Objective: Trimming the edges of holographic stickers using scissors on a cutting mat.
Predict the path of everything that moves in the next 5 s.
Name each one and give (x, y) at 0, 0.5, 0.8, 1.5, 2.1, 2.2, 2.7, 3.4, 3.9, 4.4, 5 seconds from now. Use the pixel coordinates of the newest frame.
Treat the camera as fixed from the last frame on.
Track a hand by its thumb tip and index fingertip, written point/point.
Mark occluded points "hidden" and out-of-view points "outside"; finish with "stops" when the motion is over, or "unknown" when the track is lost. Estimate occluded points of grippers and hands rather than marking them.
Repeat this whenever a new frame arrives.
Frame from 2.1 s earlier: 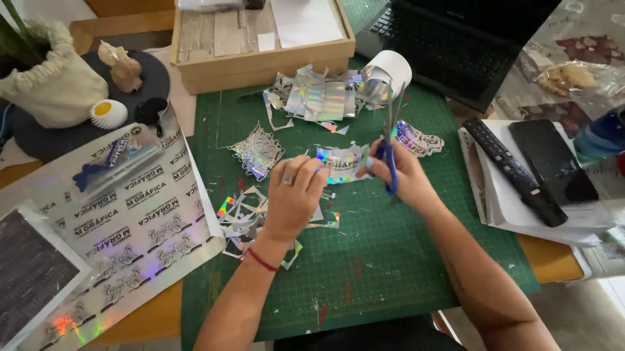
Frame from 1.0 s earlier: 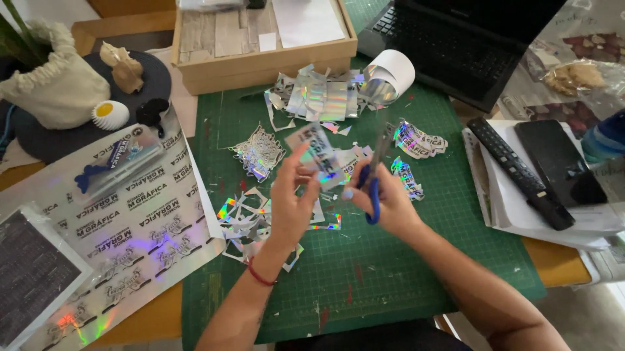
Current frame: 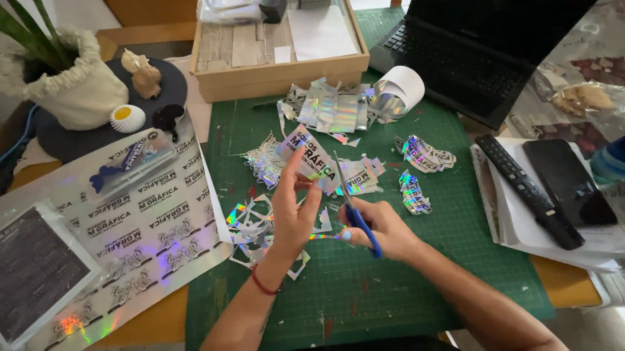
holographic GRÁFICA sticker: (311, 160) (307, 161) (306, 163) (318, 174) (317, 171) (316, 171) (320, 173) (319, 175) (325, 179) stops
left hand: (314, 184)/(299, 150) (306, 182)/(293, 150) (308, 175)/(273, 141) (316, 178)/(312, 200) (314, 177)/(315, 198) (312, 177)/(315, 198) (316, 181)/(316, 201) (317, 179)/(318, 200) (320, 184)/(318, 204) stops
right hand: (339, 235)/(343, 227) (337, 235)/(347, 235) (336, 241)/(348, 240) (331, 248)/(335, 239) (335, 247)/(338, 238) (335, 248)/(339, 240) (335, 246)/(339, 239) (334, 245)/(342, 240) (337, 243)/(342, 237) (335, 251)/(340, 241) (338, 248)/(342, 239)

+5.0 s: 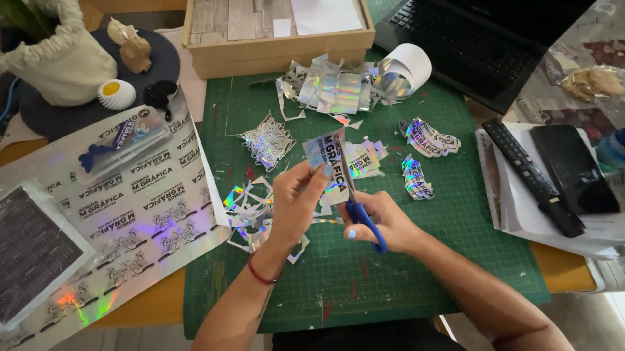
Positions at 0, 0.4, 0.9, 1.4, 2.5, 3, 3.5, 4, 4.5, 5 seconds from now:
blue-handled scissors: (353, 201) (352, 199) (360, 200) (363, 200) (364, 199) (361, 200) (362, 199) (367, 195) (366, 193) (367, 198)
holographic GRÁFICA sticker: (328, 167) (326, 166) (337, 172) (339, 173) (336, 175) (331, 176) (331, 175) (348, 178) (349, 178) (339, 176)
left hand: (328, 170)/(323, 194) (326, 168)/(322, 192) (337, 177)/(333, 195) (339, 176)/(337, 195) (339, 180)/(328, 206) (332, 184)/(327, 200) (336, 187)/(331, 204) (336, 177)/(333, 199) (335, 180)/(337, 198) (331, 177)/(326, 201)
right hand: (341, 235)/(344, 225) (338, 232)/(345, 225) (341, 235)/(348, 224) (341, 228)/(349, 224) (345, 221)/(360, 236) (347, 225)/(360, 231) (351, 224)/(362, 229) (349, 220)/(358, 230) (348, 218)/(354, 231) (348, 220)/(361, 232)

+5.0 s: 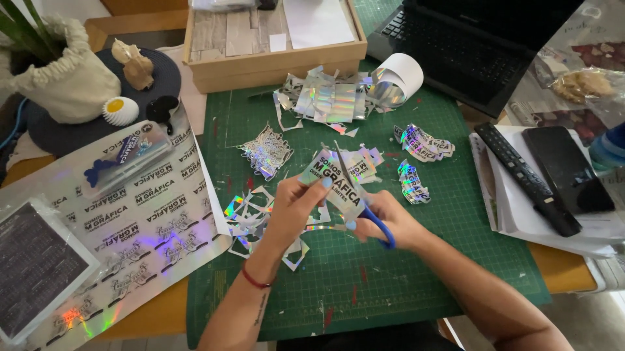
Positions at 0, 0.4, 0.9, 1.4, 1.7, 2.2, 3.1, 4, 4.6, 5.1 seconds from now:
blue-handled scissors: (361, 203) (357, 203) (355, 203) (356, 203) (355, 202) (353, 201) (351, 198) (360, 191) (360, 186) (357, 186)
holographic GRÁFICA sticker: (334, 182) (327, 183) (323, 185) (328, 191) (328, 191) (325, 192) (321, 188) (336, 167) (332, 158) (319, 154)
left hand: (326, 183)/(322, 207) (323, 183)/(315, 203) (320, 183)/(307, 205) (327, 193)/(321, 207) (322, 194)/(317, 205) (325, 192)/(319, 202) (318, 188)/(317, 197) (359, 203)/(345, 166) (337, 186)/(336, 165) (318, 170)/(325, 164)
right hand: (344, 225)/(357, 236) (344, 226)/(358, 233) (339, 224)/(353, 231) (339, 228)/(351, 229) (341, 227)/(354, 232) (338, 224)/(355, 232) (340, 220)/(352, 227) (343, 207)/(357, 223) (344, 202)/(352, 210) (342, 202)/(350, 211)

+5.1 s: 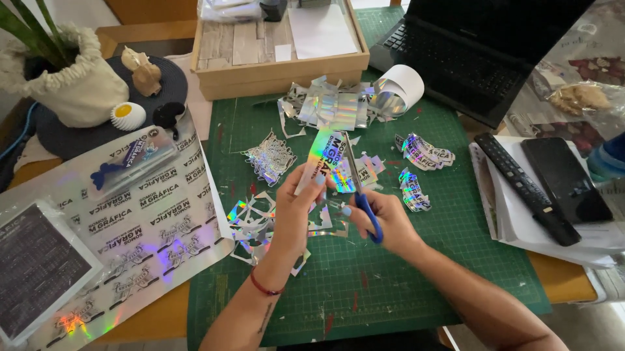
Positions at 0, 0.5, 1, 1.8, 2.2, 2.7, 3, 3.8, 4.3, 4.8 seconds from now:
blue-handled scissors: (358, 193) (347, 207) (347, 210) (351, 207) stops
holographic GRÁFICA sticker: (322, 162) (298, 174) (306, 185) (313, 187) (309, 186) (307, 185) (309, 185) (307, 184) (305, 184) (304, 178)
left hand: (321, 177)/(327, 172) (310, 183)/(313, 176) (324, 180)/(327, 190) (334, 183)/(340, 186) (327, 183)/(333, 189) (328, 181)/(335, 181) (328, 181)/(338, 176) (328, 179)/(337, 179) (327, 180)/(334, 176) (326, 179)/(326, 187)
right hand: (344, 209)/(352, 218) (335, 227)/(343, 233) (333, 234)/(335, 232) (340, 229)/(334, 227) (336, 231)/(338, 232) (338, 233)/(343, 234) (338, 234)/(339, 233) (338, 227)/(345, 234) stops

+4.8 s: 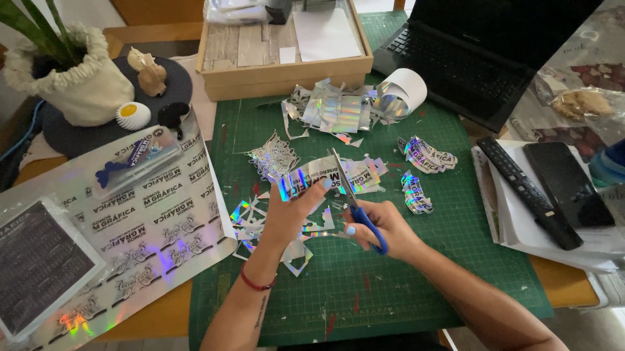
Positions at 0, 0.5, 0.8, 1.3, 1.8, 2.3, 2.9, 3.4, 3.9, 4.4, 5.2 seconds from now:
holographic GRÁFICA sticker: (309, 178) (315, 170) (322, 176) (320, 175) (317, 175) (315, 174) (308, 161) (306, 162) (315, 150) (330, 159) (338, 163)
left hand: (330, 179)/(330, 188) (319, 174)/(317, 200) (325, 184)/(322, 207) (321, 181)/(317, 206) (321, 180)/(314, 208) (319, 181)/(311, 206) (308, 169)/(305, 194) (305, 168)/(289, 164) (316, 178)/(315, 161) (325, 185)/(328, 164) (320, 180)/(313, 160)
right hand: (344, 226)/(350, 232) (341, 231)/(345, 232) (341, 233)/(341, 230) (343, 232)/(346, 232) (342, 228)/(347, 232) (342, 226)/(348, 231) (339, 231)/(350, 236) (333, 235)/(342, 241) (338, 233)/(344, 234) (336, 233)/(339, 230) (338, 240)/(341, 237)

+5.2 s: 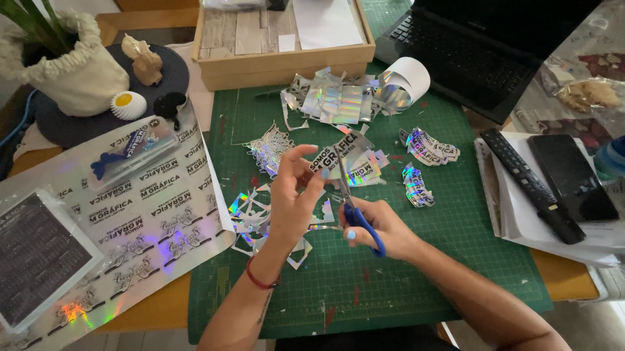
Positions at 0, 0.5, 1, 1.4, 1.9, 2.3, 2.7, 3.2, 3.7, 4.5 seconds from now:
blue-handled scissors: (350, 205) (350, 205) (350, 206) (350, 204) (353, 200) stops
left hand: (321, 172)/(314, 151) (325, 174)/(324, 156) (324, 172)/(327, 153) (323, 173)/(325, 150) (332, 179)/(327, 158) (327, 172)/(322, 170) (335, 178)/(335, 195) (333, 178)/(332, 196) (337, 180)/(337, 197) (334, 178)/(332, 192)
right hand: (339, 234)/(342, 230) (339, 235)/(342, 230) (338, 234)/(346, 233) (337, 230)/(346, 233) (342, 228)/(344, 230) (348, 229)/(345, 227) (355, 229)/(347, 227) (365, 238)/(350, 232) (351, 230)/(345, 223) (345, 225)/(349, 226)

